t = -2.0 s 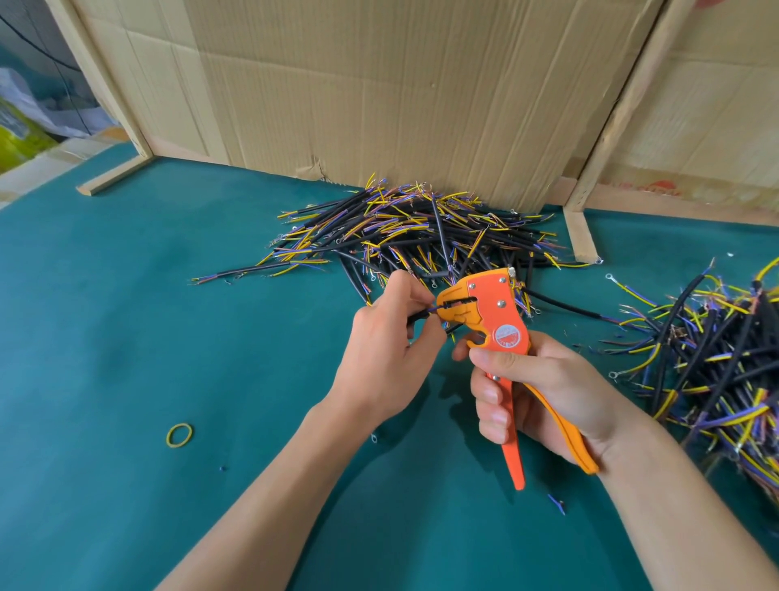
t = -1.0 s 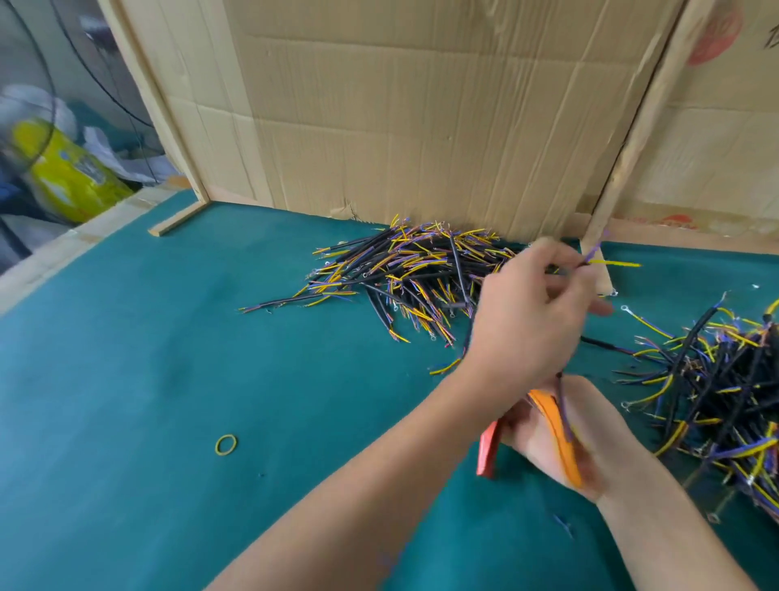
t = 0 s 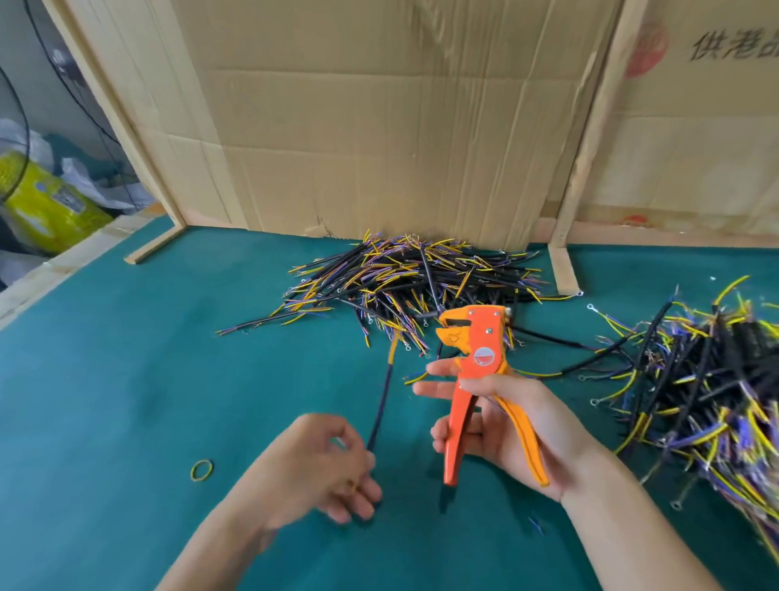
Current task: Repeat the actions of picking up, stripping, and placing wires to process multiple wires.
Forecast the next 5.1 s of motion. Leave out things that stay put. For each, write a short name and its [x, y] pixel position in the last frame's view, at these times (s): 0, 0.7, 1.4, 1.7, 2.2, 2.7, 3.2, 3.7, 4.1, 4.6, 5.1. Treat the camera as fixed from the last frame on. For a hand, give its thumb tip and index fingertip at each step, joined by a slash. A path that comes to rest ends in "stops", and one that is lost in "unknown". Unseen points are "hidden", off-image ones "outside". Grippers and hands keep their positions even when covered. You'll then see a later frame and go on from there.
orange wire stripper: [483, 355] [530, 337] [529, 331] [492, 344] [476, 359] [497, 342] [494, 343] [471, 353] [459, 360] [460, 366] [454, 375]
black cable with yellow and purple leads: [380, 414] [419, 384] [435, 403] [408, 430] [367, 361] [389, 356] [441, 431] [389, 423] [386, 422] [360, 387] [357, 375]
left hand: [377, 464]/[361, 467] [386, 403]/[384, 406] [428, 403]/[436, 398] [423, 387]/[430, 382] [338, 338]/[322, 343] [356, 362]/[343, 355] [436, 393]/[444, 381] [398, 376]/[403, 363] [399, 378]/[412, 354] [385, 366]/[388, 349] [380, 367]/[392, 349]
right hand: [458, 387]/[426, 374] [494, 361]/[474, 338] [503, 363]/[456, 336] [471, 378]/[428, 349] [461, 392]/[419, 382] [479, 373]/[443, 355] [468, 372]/[429, 345] [451, 383]/[414, 358] [438, 390]/[404, 367] [438, 384]/[410, 389] [426, 421]/[405, 415]

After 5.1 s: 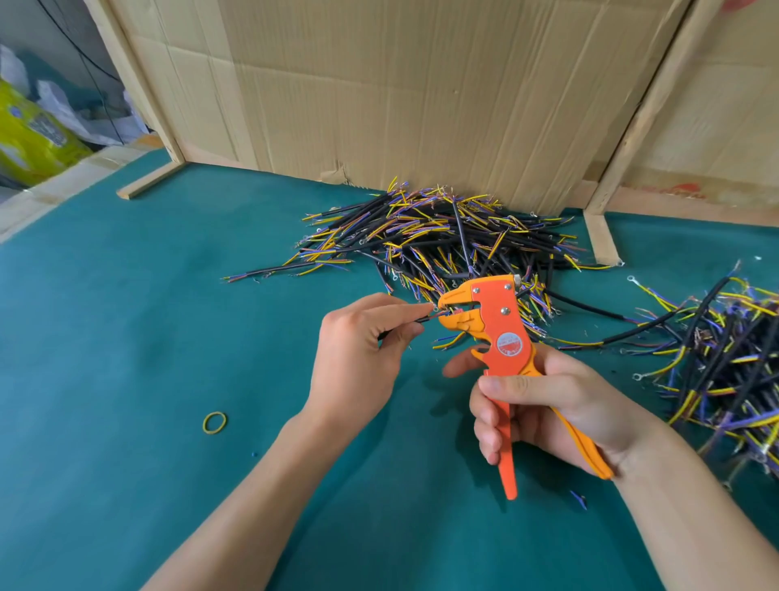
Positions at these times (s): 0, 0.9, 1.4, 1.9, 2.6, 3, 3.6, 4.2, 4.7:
left hand: [413, 325]/[428, 306] [416, 329]/[409, 298] [417, 325]/[428, 315] [418, 324]/[430, 311] [415, 323]/[425, 316] [412, 324]/[424, 316] [418, 330]/[428, 320] [420, 326]/[434, 307] [411, 327]/[429, 320]
right hand: [473, 385]/[444, 378] [469, 358]/[484, 378] [480, 381]/[463, 372] [477, 366]/[470, 376] [479, 374]/[469, 376] [476, 372]/[469, 379] [459, 358]/[489, 374] [477, 382]/[463, 376] [473, 384]/[462, 377]

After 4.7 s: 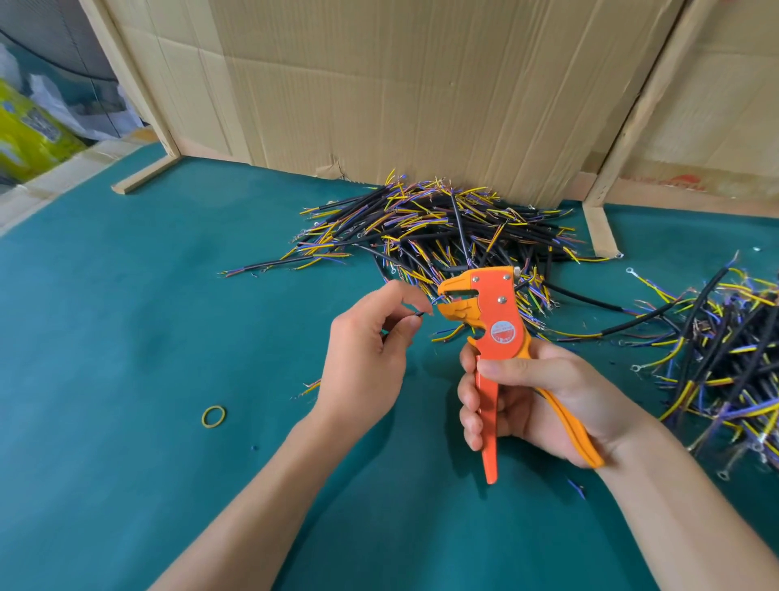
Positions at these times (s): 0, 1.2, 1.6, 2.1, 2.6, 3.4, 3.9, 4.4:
orange wire stripper: [500, 325] [502, 313] [516, 319] [488, 328] [491, 327] [492, 327] [496, 319] [533, 390]
black cable with yellow and purple leads: [387, 333] [388, 331] [374, 327] [378, 330] [381, 330] [381, 330] [386, 331] [403, 339]
left hand: [410, 320]/[427, 312] [410, 317]/[416, 300] [402, 309]/[402, 297] [411, 312]/[413, 296] [413, 314]/[416, 301] [413, 316]/[415, 301] [415, 317]/[420, 302] [399, 342]/[407, 330]
right hand: [472, 375]/[461, 369] [454, 341]/[487, 368] [475, 365]/[475, 363] [453, 377]/[446, 374] [452, 357]/[459, 378] [456, 352]/[463, 376] [459, 342]/[479, 374] [536, 411]/[536, 355]

